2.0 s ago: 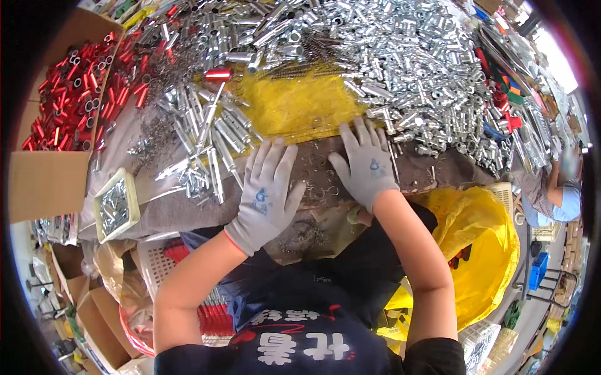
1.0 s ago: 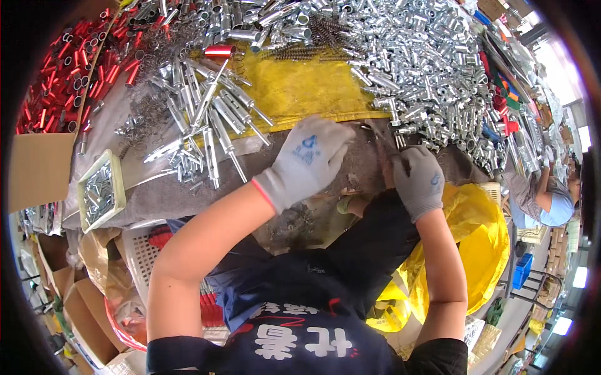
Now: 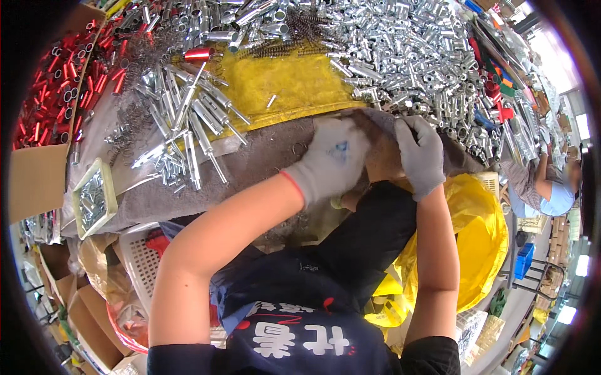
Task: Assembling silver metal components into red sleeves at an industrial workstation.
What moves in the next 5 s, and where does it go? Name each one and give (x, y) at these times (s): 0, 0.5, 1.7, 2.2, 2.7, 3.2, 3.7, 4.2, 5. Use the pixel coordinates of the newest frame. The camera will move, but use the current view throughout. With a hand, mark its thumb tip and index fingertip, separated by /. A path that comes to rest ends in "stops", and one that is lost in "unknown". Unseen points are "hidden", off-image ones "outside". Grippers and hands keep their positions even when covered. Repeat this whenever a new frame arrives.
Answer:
silver slotted plunger rod: (207, 148) (207, 148) (207, 148) (207, 148) (207, 148) (207, 148) (207, 148) (207, 148) (216, 122)
grey-brown table cloth: (362, 145) (304, 156) (303, 148) stops
left hand: (357, 168)/(360, 157) (315, 237)/(329, 217) (293, 194)/(297, 166) (296, 188)/(299, 158) (302, 220)/(311, 202) (191, 189)/(190, 168) (187, 183)/(185, 163) (197, 181)/(190, 159) (211, 179)/(208, 167)
right hand: (399, 123)/(397, 125) (366, 136)/(364, 132) (417, 143)/(419, 130) (430, 166)/(430, 161) (329, 156)/(331, 126) (291, 213)/(277, 204) (288, 98)/(287, 78) (318, 114)/(311, 72) (250, 143)/(252, 121)

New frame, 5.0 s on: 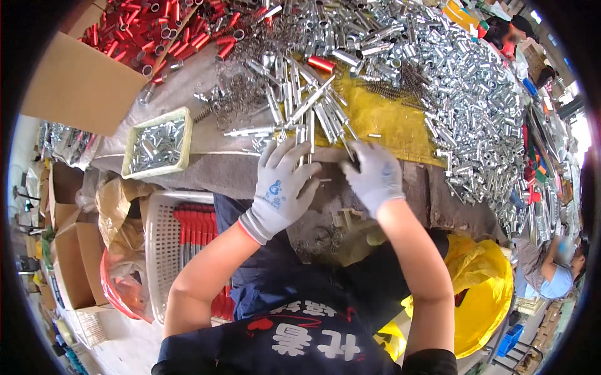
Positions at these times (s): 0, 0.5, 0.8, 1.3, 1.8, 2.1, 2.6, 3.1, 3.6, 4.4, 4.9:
silver slotted plunger rod: (339, 133) (362, 169) (385, 200) (402, 218) (346, 285) (292, 253) (238, 228) (321, 250) (307, 259) (326, 273) (323, 290)
silver metal tube: hidden (338, 49) (347, 58) (297, 164) (332, 280) (292, 254) (261, 235) (364, 244) (368, 57) (411, 222) (359, 231)
silver metal barrel tube: hidden hidden hidden hidden hidden hidden hidden hidden hidden (392, 244) (337, 259)
left hand: (310, 178)/(314, 166) (338, 66)/(347, 58) (352, 65)/(343, 48) (303, 165)/(310, 149) (338, 285)/(345, 273) (305, 255)/(303, 250) (210, 208)/(230, 217) (324, 247)/(336, 232) (311, 272)/(321, 265) (327, 286)/(334, 277) (332, 299)/(330, 285)
right hand: (351, 162)/(357, 144) (381, 199)/(379, 177) (414, 218)/(402, 212) (424, 233)/(413, 225) (351, 293)/(344, 281) (372, 208)/(376, 185) (381, 131)/(376, 120) (383, 242)/(376, 228) (371, 60)/(371, 49) (406, 233)/(387, 214) (352, 243)/(343, 225)

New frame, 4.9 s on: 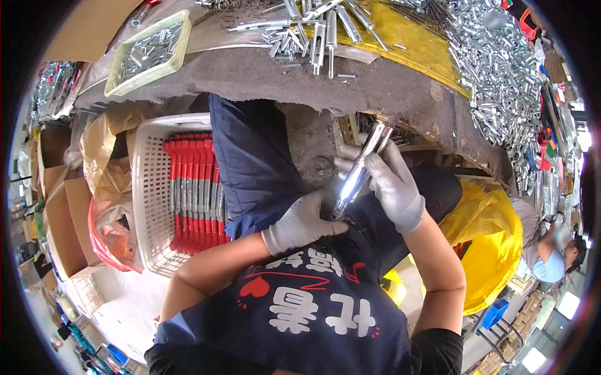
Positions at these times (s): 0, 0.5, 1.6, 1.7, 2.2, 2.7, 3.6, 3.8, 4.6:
silver metal tube: (383, 141) (334, 212) (329, 219) (330, 219) (332, 224) (336, 224) hidden hidden hidden
silver metal barrel tube: (357, 173) (328, 200) (326, 211) (327, 210) (328, 222) (331, 223) (323, 179) (323, 176) (375, 122)
red metal sleeve: outside outside outside outside outside outside outside outside (413, 155)
left hand: (345, 228)/(341, 211) (341, 183)/(346, 167) (334, 183)/(340, 179) (337, 177)/(344, 172) (336, 185)/(344, 181) (341, 198)/(346, 193) (328, 190)/(322, 168) (323, 180)/(325, 183) (391, 159)/(391, 133)
right hand: (377, 152)/(364, 134) (334, 205)/(338, 197) (336, 210)/(337, 203) (338, 203)/(340, 197) (336, 206)/(339, 200) (341, 212)/(344, 207) (372, 25)/(375, 21) outside (409, 166)/(415, 162)

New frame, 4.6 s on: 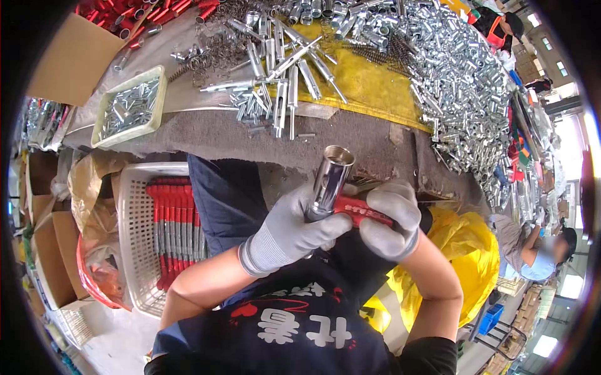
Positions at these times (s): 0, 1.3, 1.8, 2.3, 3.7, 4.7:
silver metal barrel tube: (329, 183) (301, 203) (284, 203) (305, 272) (334, 264) (289, 256)
red metal sleeve: (362, 212) (327, 179) (301, 167) (320, 262) (347, 274) (309, 253)
dark coil spring: hidden hidden (391, 65) (309, 238) (399, 288) (329, 245)
left hand: (343, 218)/(345, 190) (314, 218)/(309, 165) (287, 194)/(301, 191) (315, 274)/(317, 265) (339, 277)/(353, 268) (311, 264)/(309, 249)
right hand: (363, 218)/(365, 218) (323, 180)/(328, 174) (396, 76)/(397, 70) (322, 221)/(319, 222) (390, 297)/(398, 290) (469, 289)/(475, 283)

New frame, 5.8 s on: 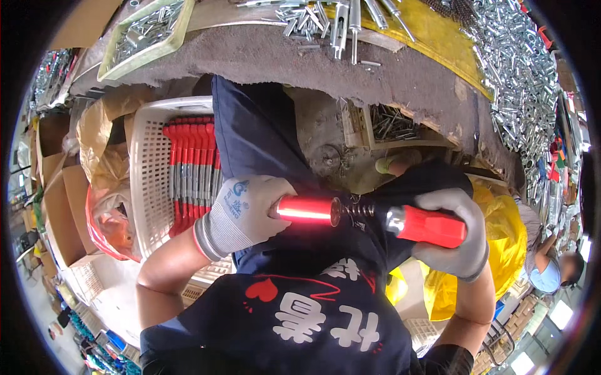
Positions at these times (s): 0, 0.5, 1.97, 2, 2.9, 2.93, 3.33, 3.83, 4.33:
silver metal barrel tube: (272, 209) (287, 254) (311, 172) (311, 180) (396, 87) (400, 96) (406, 146) (405, 175) (373, 139)
red metal sleeve: (307, 210) (327, 265) (344, 189) (345, 192) (381, 152) (379, 157) hidden hidden hidden
red pistol-grip handle: (427, 227) (450, 228) (388, 209) (390, 209) (375, 174) (371, 179) (301, 134) (277, 135) (265, 126)
silver threaded nozzle: hidden hidden hidden hidden (479, 89) (480, 88) (479, 132) (456, 177) (414, 126)
left hand: (285, 215)/(286, 197) (304, 292)/(297, 275) (310, 189)/(316, 174) (311, 187)/(318, 170) (409, 90)/(406, 95) (411, 100)/(406, 104) (419, 166)/(410, 124) (391, 197)/(427, 130) (368, 164)/(380, 117)
right hand: (411, 246)/(421, 207) (405, 268)/(388, 273) (385, 228)/(381, 205) (384, 230)/(376, 211) (478, 100)/(483, 97) (478, 97)/(484, 92) (492, 137)/(482, 111) (459, 192)/(451, 156) outside/(478, 4)

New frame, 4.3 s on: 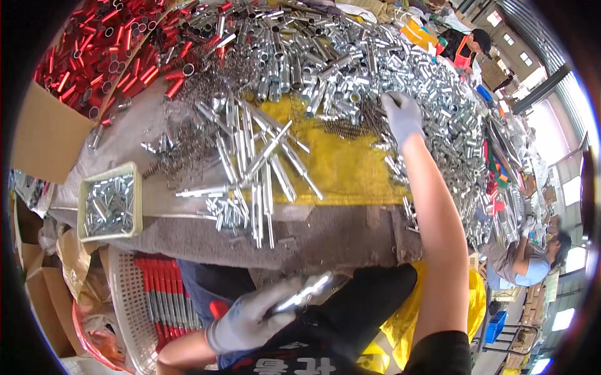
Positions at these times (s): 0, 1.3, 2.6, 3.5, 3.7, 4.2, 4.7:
silver metal barrel tube: (293, 302) (283, 341) (286, 347) (205, 321) (217, 322) hidden hidden
red metal sleeve: hidden hidden hidden (242, 348) (258, 344) (318, 299) (304, 299)
red pistol-grip handle: (220, 310) (197, 350) (201, 345) (258, 359) (294, 363) (336, 311) (319, 308)
silver threaded nozzle: (322, 282) (307, 333) (311, 342) (164, 291) (183, 298) hidden hidden
left hand: (293, 318)/(295, 285) (286, 352)/(292, 325) (290, 357)/(299, 332) (204, 323)/(190, 297) (170, 288)/(180, 275) (295, 278)/(306, 279) (290, 286)/(294, 287)
right hand: (378, 95)/(382, 97) (318, 344)/(314, 324) (319, 349)/(316, 332) (277, 357)/(266, 323) (300, 367)/(284, 353) (323, 318)/(328, 304) (308, 314)/(312, 301)

